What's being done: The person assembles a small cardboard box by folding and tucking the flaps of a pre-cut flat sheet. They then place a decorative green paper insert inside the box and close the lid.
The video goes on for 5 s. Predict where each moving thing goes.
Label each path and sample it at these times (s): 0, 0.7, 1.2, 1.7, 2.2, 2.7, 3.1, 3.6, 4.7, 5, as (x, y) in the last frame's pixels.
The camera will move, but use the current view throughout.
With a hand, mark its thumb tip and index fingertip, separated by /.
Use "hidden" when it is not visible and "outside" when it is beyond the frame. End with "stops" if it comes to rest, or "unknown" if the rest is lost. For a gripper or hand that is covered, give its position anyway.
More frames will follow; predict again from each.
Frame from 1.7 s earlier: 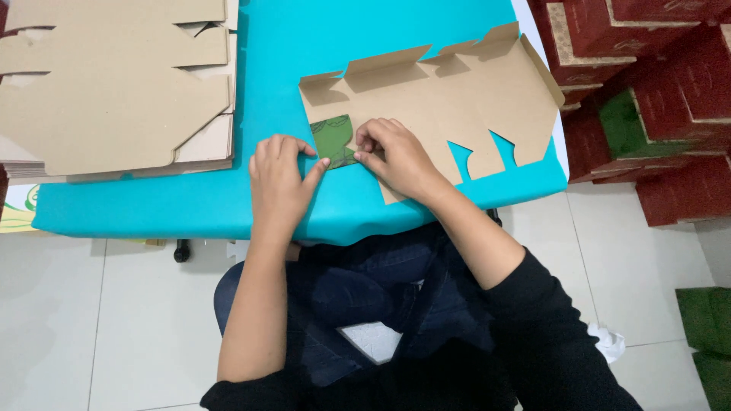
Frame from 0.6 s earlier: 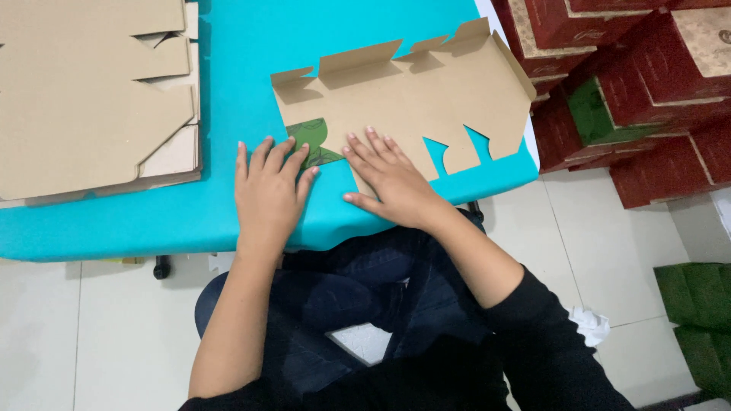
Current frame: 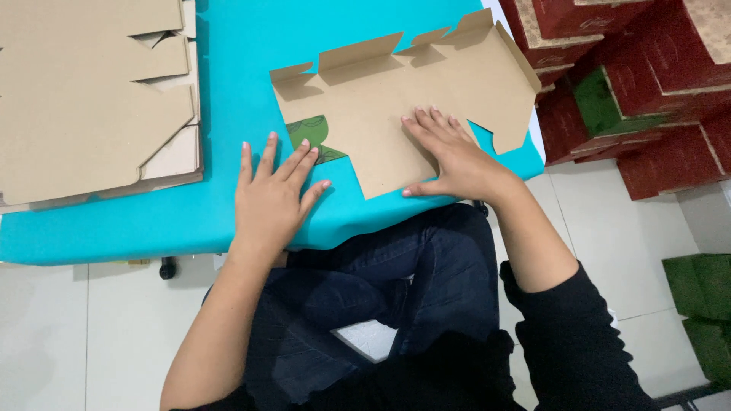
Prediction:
green and brown cardboard box: (404, 100) (376, 115) (373, 115) (369, 106) stops
left hand: (330, 182)/(316, 150) (260, 151)/(258, 147) (287, 181)/(277, 161) (285, 161)/(282, 138) (336, 182)/(302, 152) (340, 183)/(304, 153) (341, 185)/(303, 153) (343, 187)/(312, 150) (342, 184)/(312, 156) (406, 183)/(378, 137)
right hand: (405, 199)/(406, 124) (353, 207)/(344, 152) (359, 189)/(352, 168) (373, 132)/(376, 138) (361, 131)/(369, 94) (339, 158)/(329, 156) (378, 150)/(365, 153) (394, 148)/(383, 151) (429, 191)/(436, 139) (426, 193)/(429, 148)

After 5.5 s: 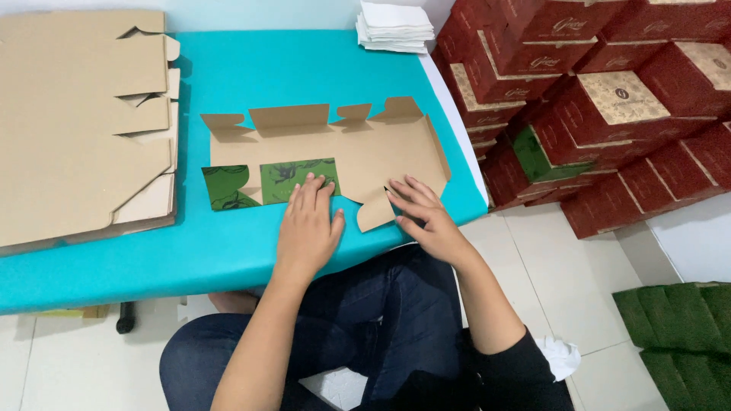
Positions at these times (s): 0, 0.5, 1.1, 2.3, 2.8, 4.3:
left hand: (340, 211)/(331, 187) (341, 212)/(332, 186) (341, 211)/(348, 190) (384, 206)/(377, 182) (403, 234)/(378, 192) (407, 225)/(390, 190)
right hand: (395, 218)/(384, 195) (374, 183)/(386, 186) (376, 197)/(359, 183) (440, 197)/(436, 178) (427, 240)/(430, 183) (395, 204)/(403, 164)

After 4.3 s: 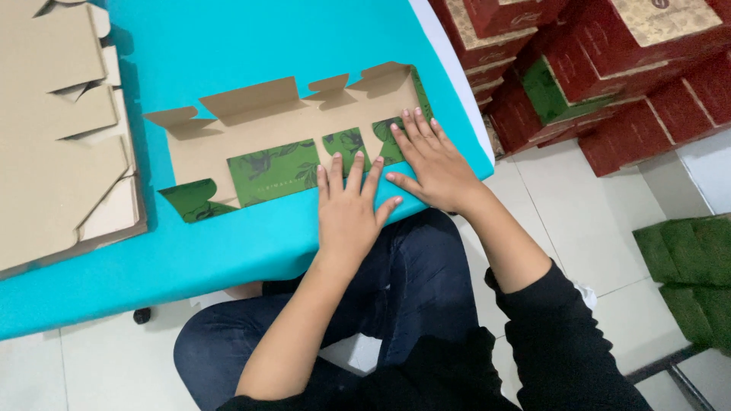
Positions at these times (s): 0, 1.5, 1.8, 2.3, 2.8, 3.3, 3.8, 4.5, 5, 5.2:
green and brown cardboard box: (299, 135) (286, 128) (284, 129) (279, 126) (271, 129) (267, 133) (257, 135) (244, 142) (238, 146) (235, 148)
left hand: (402, 199)/(380, 160) (269, 170)/(271, 170) (268, 170)/(268, 170) (268, 168)/(266, 169) (265, 170)/(265, 173) (261, 169)/(266, 173) (257, 173)/(262, 157) (114, 201)/(100, 163) (172, 219)/(181, 223) (197, 209)/(200, 211)
right hand: (387, 176)/(392, 127) (327, 167)/(320, 159) (319, 164)/(312, 159) (309, 169)/(303, 167) (298, 165)/(291, 166) (297, 164)/(284, 165) (287, 169)/(276, 170) (275, 180)/(262, 174) stops

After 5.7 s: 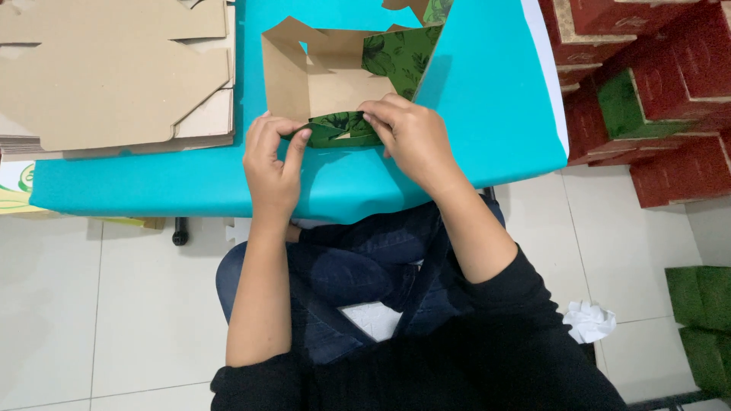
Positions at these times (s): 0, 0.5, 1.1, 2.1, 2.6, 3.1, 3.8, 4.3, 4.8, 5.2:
green and brown cardboard box: (349, 75) (345, 80) (347, 80) (347, 78) (349, 78) (349, 73) (365, 71) (370, 61) (375, 53) (374, 50)
left hand: (305, 125)/(304, 132) (316, 133)/(314, 135) (325, 111)/(325, 112) (337, 113)/(335, 114) (351, 114)/(350, 107) (358, 120)/(353, 110) (294, 92)/(279, 63) (396, 168)/(368, 120) (383, 98)/(382, 72) (378, 70)/(363, 70)
right hand: (371, 114)/(362, 114) (373, 114)/(361, 111) (374, 116)/(363, 114) (374, 117)/(362, 115) (375, 113)/(361, 112) (371, 122)/(358, 114) (389, 123)/(377, 99) (435, 108)/(416, 100) (418, 111)/(418, 103) (445, 107)/(438, 94)

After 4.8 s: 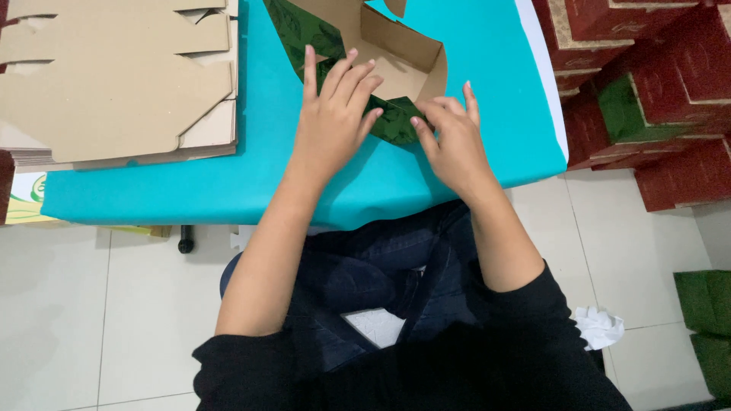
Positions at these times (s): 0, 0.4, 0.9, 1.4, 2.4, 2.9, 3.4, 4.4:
green and brown cardboard box: (371, 63) (370, 60) (369, 57) (370, 56) (371, 67) (370, 65) (365, 65) (352, 66)
left hand: (380, 106)/(378, 82) (375, 79)/(360, 80) (371, 89)/(364, 93) (372, 89)/(375, 93) (376, 103)/(390, 89) (369, 102)/(380, 86) (364, 96)/(373, 84) (326, 85)/(331, 56)
right hand: (414, 119)/(414, 111) (440, 114)/(434, 102) (426, 93)/(420, 89) (415, 95)/(406, 90) (400, 105)/(404, 98) (402, 106)/(403, 105) (386, 105)/(396, 105) (391, 101)/(396, 107)

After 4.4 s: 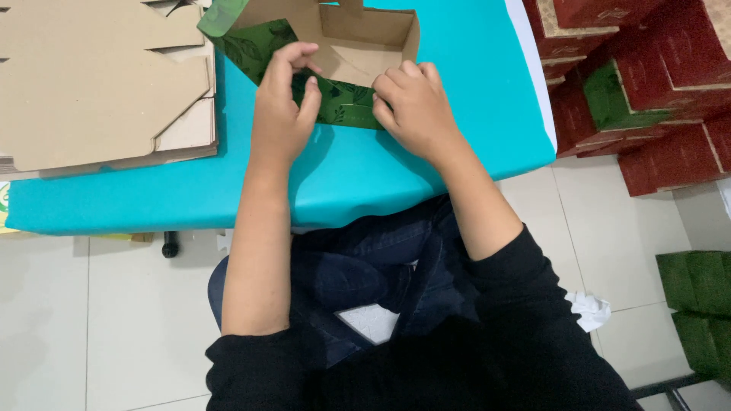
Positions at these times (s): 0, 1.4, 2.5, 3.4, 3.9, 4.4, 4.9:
green and brown cardboard box: (337, 59) (349, 58) (358, 58) (318, 40) (328, 42) (328, 47) (330, 49)
left hand: (311, 80)/(314, 49) (342, 86)/(355, 75) (354, 86)/(358, 99) (268, 1)/outside (273, 14)/outside (259, 2)/(263, 14) (262, 8)/(261, 24)
right hand: (379, 95)/(385, 101) (378, 101)/(372, 101) (413, 73)/(378, 65) unknown

